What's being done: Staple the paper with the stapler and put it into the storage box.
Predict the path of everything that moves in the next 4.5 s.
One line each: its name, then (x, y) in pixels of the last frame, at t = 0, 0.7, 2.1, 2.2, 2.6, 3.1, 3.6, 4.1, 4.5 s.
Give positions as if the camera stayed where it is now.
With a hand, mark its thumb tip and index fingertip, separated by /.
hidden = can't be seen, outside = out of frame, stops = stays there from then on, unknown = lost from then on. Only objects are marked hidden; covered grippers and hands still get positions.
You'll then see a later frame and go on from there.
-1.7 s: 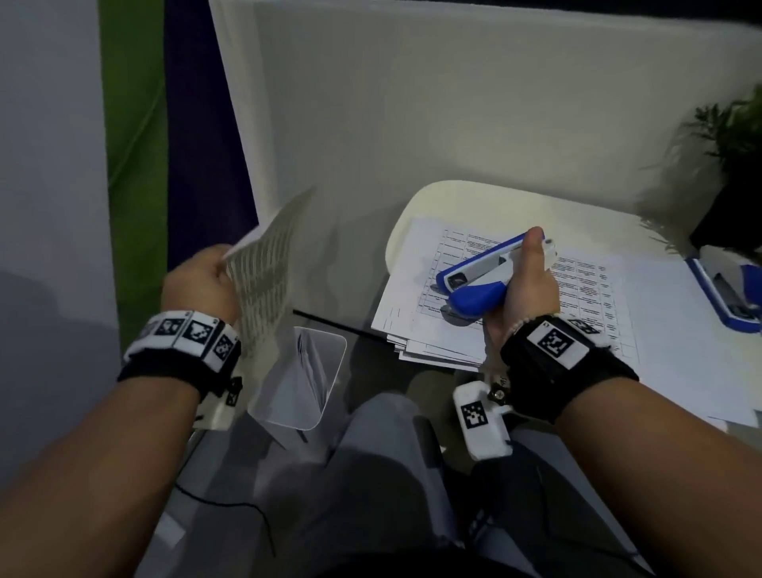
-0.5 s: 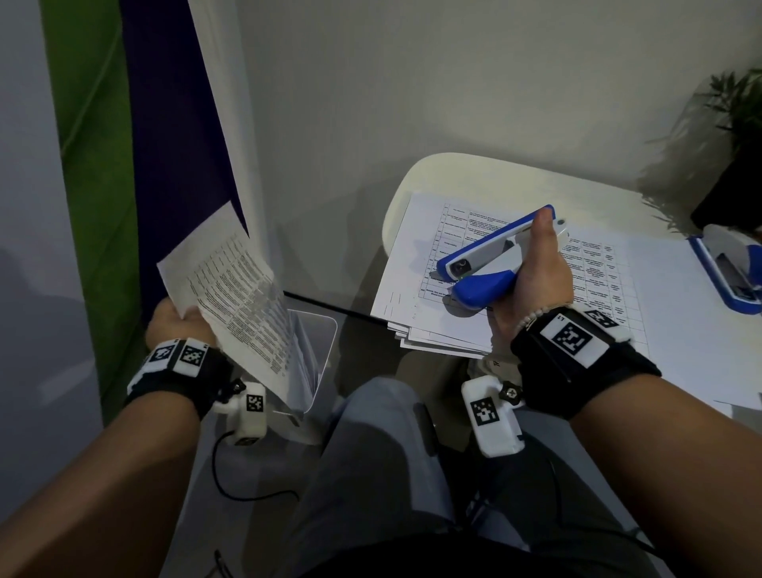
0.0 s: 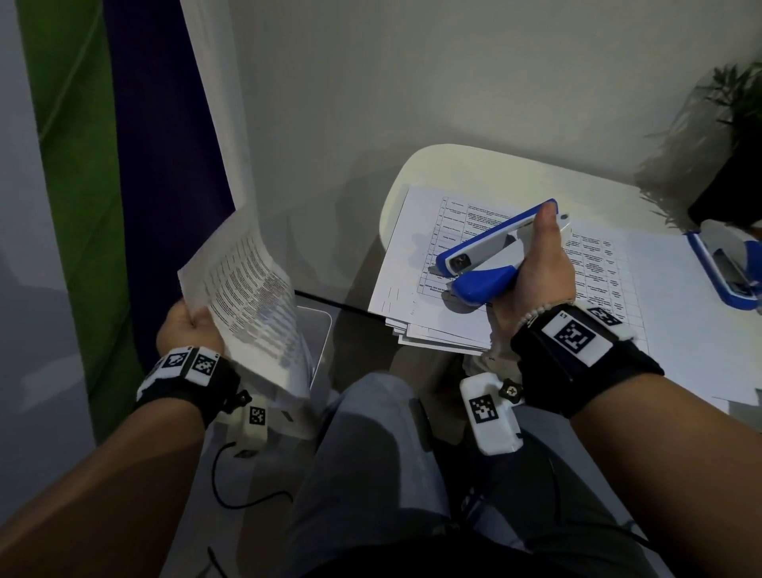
blue and white stapler: (497, 253) (496, 253) (492, 254) (493, 253) (557, 207) outside (712, 69) (666, 73) (672, 136)
printed paper sheets: (250, 304) (230, 288) hidden hidden hidden hidden hidden hidden hidden
printed paper sheets: (500, 274) (500, 274) (500, 274) (500, 279) (489, 230) (547, 291) (548, 293) (553, 317) (493, 287)
left hand: (199, 308)/(202, 302) (175, 287)/(176, 307) (382, 266)/(372, 290) (398, 288)/(380, 293) (441, 259)/(456, 236) (534, 204)/(559, 200) (557, 206)/(567, 177) (619, 218)/(567, 181) (405, 224)/(398, 197)
right hand: (540, 207)/(511, 220) (539, 206)/(508, 220) (535, 208)/(508, 220) (534, 210)/(508, 221) (671, 123)/(582, 157) outside outside/(724, 8) outside/(720, 14) outside/(729, 82)

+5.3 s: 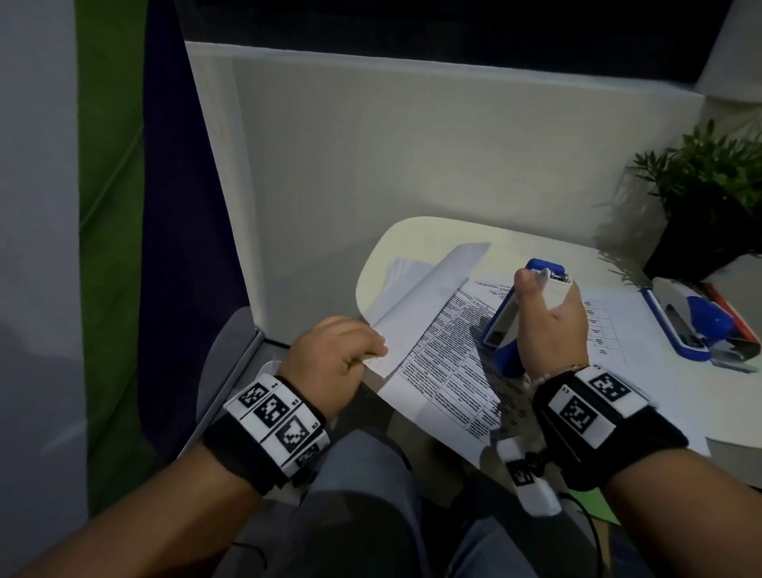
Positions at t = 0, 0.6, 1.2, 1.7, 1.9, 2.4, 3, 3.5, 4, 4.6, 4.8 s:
blue and white stapler: (514, 312) (407, 241) (397, 252) (422, 240) (495, 237) (501, 314) (500, 313) (435, 220) (415, 234) (407, 234) (490, 203)
printed paper sheets: (435, 316) (483, 414) (482, 430) (468, 417) (442, 385) (443, 381) (439, 384) (485, 430) (482, 428) (464, 399) (433, 370)
left hand: (359, 354)/(386, 345) (382, 327)/(382, 312) (441, 347)/(397, 299) (378, 339)/(372, 285) (339, 314)/(331, 283) (383, 336)/(396, 332) (402, 369)/(383, 313) (396, 325)/(400, 305) (435, 341)/(399, 278) (392, 329)/(386, 276) (343, 301)/(334, 276)
right hand: (521, 260)/(526, 278) (410, 172)/(397, 195) (382, 186)/(396, 215) (428, 171)/(426, 199) (530, 165)/(516, 192) (501, 271)/(514, 277) (501, 271)/(511, 279) (429, 133)/(436, 169) (409, 157)/(421, 201) (404, 159)/(415, 189) (518, 117)/(511, 149)

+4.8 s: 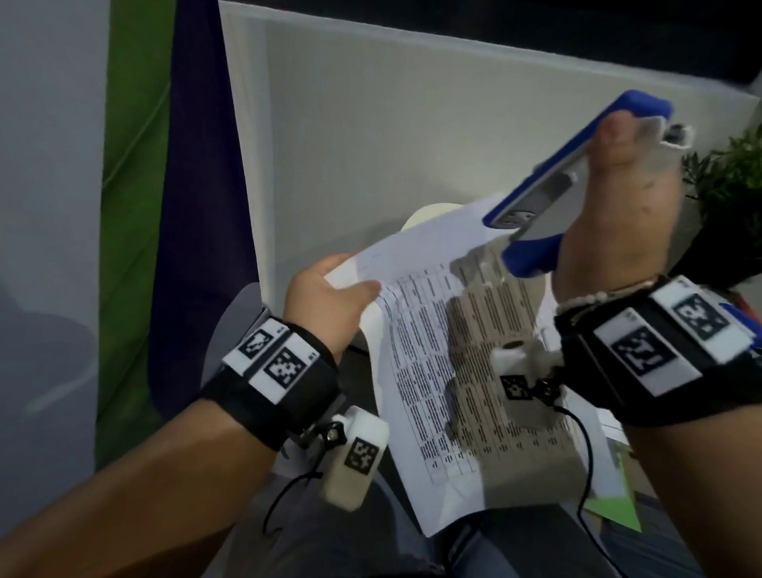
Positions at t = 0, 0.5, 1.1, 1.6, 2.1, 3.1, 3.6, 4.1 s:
blue and white stapler: (563, 188) (528, 276) (511, 258) (521, 290) (521, 285) (450, 218) (442, 214) (528, 269)
printed paper sheets: (464, 358) (419, 317) (399, 269) (451, 293) (444, 292) (497, 391) (482, 402) (428, 329)
left hand: (379, 281)/(373, 255) (314, 249)/(303, 230) (296, 264)/(280, 242) (412, 347)/(421, 316) (403, 302)/(397, 302) (474, 317)/(434, 260) (422, 295)/(414, 253) (341, 248)/(330, 232)
right hand: (619, 96)/(590, 133) (527, 220)/(540, 232) (500, 215)/(520, 217) (518, 248)/(532, 256) (528, 241)/(526, 244) (443, 147)/(449, 174) (441, 145)/(442, 160) (539, 201)/(545, 218)

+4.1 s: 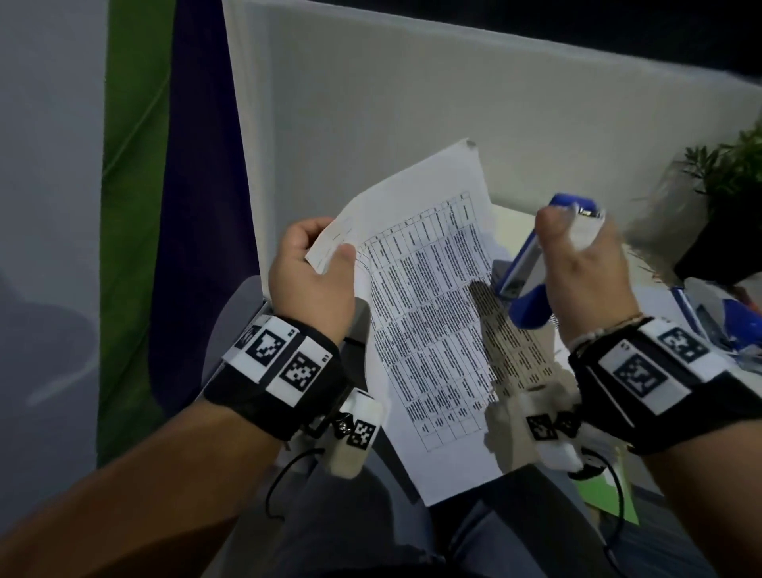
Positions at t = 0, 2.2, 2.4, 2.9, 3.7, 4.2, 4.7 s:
blue and white stapler: (536, 262) (492, 281) (502, 284) (509, 287) (513, 290) (512, 289) (558, 322)
printed paper sheets: (435, 322) (206, 188) (242, 263) (260, 328) (268, 331) hidden hidden
left hand: (346, 239)/(336, 223) (99, 135)/(134, 149) (188, 260)/(204, 230) (226, 316)/(227, 310) (235, 342)/(234, 354) (377, 315)/(382, 311) (429, 354)/(408, 334)
right hand: (549, 193)/(554, 210) (475, 256)/(494, 249) (495, 256)/(514, 255) (516, 256)/(532, 264) (523, 258)/(532, 267) (519, 254)/(531, 261) (587, 278)/(578, 289)

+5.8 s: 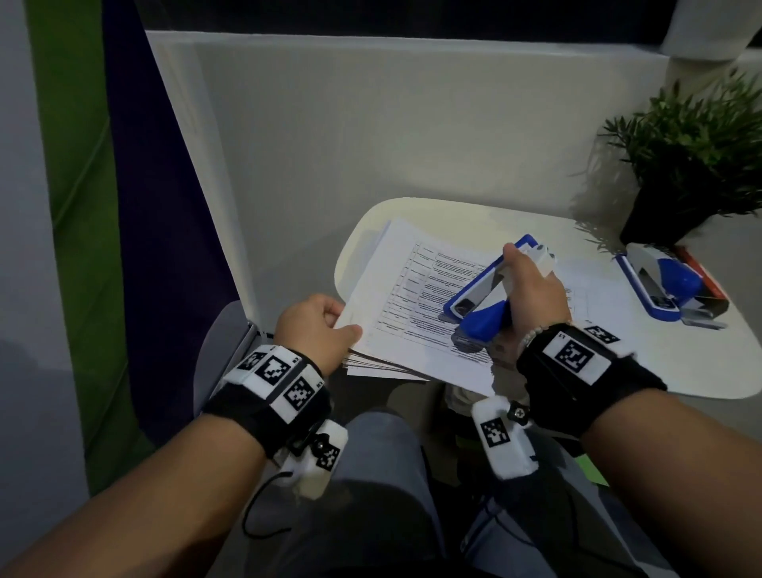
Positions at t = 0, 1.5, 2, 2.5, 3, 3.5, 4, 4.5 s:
blue and white stapler: (491, 294) (421, 183) (395, 190) (441, 170) (495, 286) (491, 275) (403, 204) (396, 217)
printed paper sheets: (458, 304) (473, 389) (458, 398) (449, 385) (423, 367) (424, 367) (462, 396) (451, 405)
left hand: (358, 328)/(350, 319) (386, 266)/(369, 310) (443, 290)/(405, 254) (371, 281)/(351, 244) (341, 327)/(370, 301) (361, 296)/(358, 286) (381, 287)/(371, 272) (429, 301)/(390, 296)
right hand: (502, 245)/(502, 258) (415, 88)/(430, 136) (378, 89)/(395, 148) (455, 81)/(456, 116) (492, 237)/(517, 242) (496, 212)/(502, 224) (383, 128)/(395, 145) (381, 144)/(397, 177)

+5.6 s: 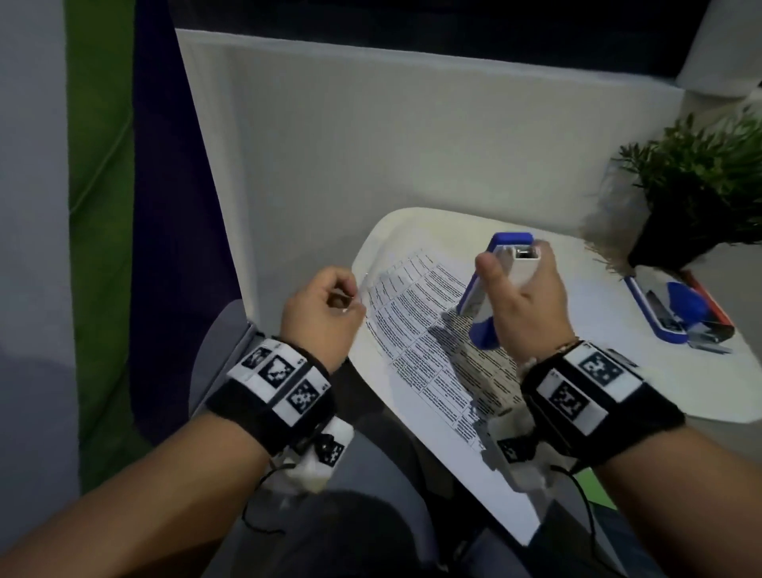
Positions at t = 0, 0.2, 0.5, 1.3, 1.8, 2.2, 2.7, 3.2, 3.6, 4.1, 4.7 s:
blue and white stapler: (491, 288) (489, 297) (492, 300) (462, 212) (461, 218) (461, 228) (420, 231) (509, 211) (484, 294) (488, 294) (430, 218)
printed paper sheets: (441, 352) (444, 345) (449, 357) (487, 404) (484, 409) (490, 417) (469, 420) (423, 341) (430, 318) (421, 321) (456, 387)
left hand: (360, 301)/(359, 292) (364, 343)/(389, 350) (383, 323)/(389, 316) (409, 308)/(410, 281) (421, 314)/(424, 286) (444, 330)/(421, 284) (450, 307)/(419, 283) (341, 283)/(328, 256) (391, 338)/(405, 304) (381, 295)/(380, 284) (392, 281)/(383, 285)
right hand: (480, 247)/(506, 244) (477, 250)/(493, 255) (479, 259)/(490, 260) (464, 124)/(463, 158) (461, 128)/(464, 177) (459, 140)/(470, 193) (416, 150)/(427, 192) (530, 122)/(531, 157) (476, 249)/(494, 254) (459, 275)/(482, 262) (416, 157)/(433, 183)

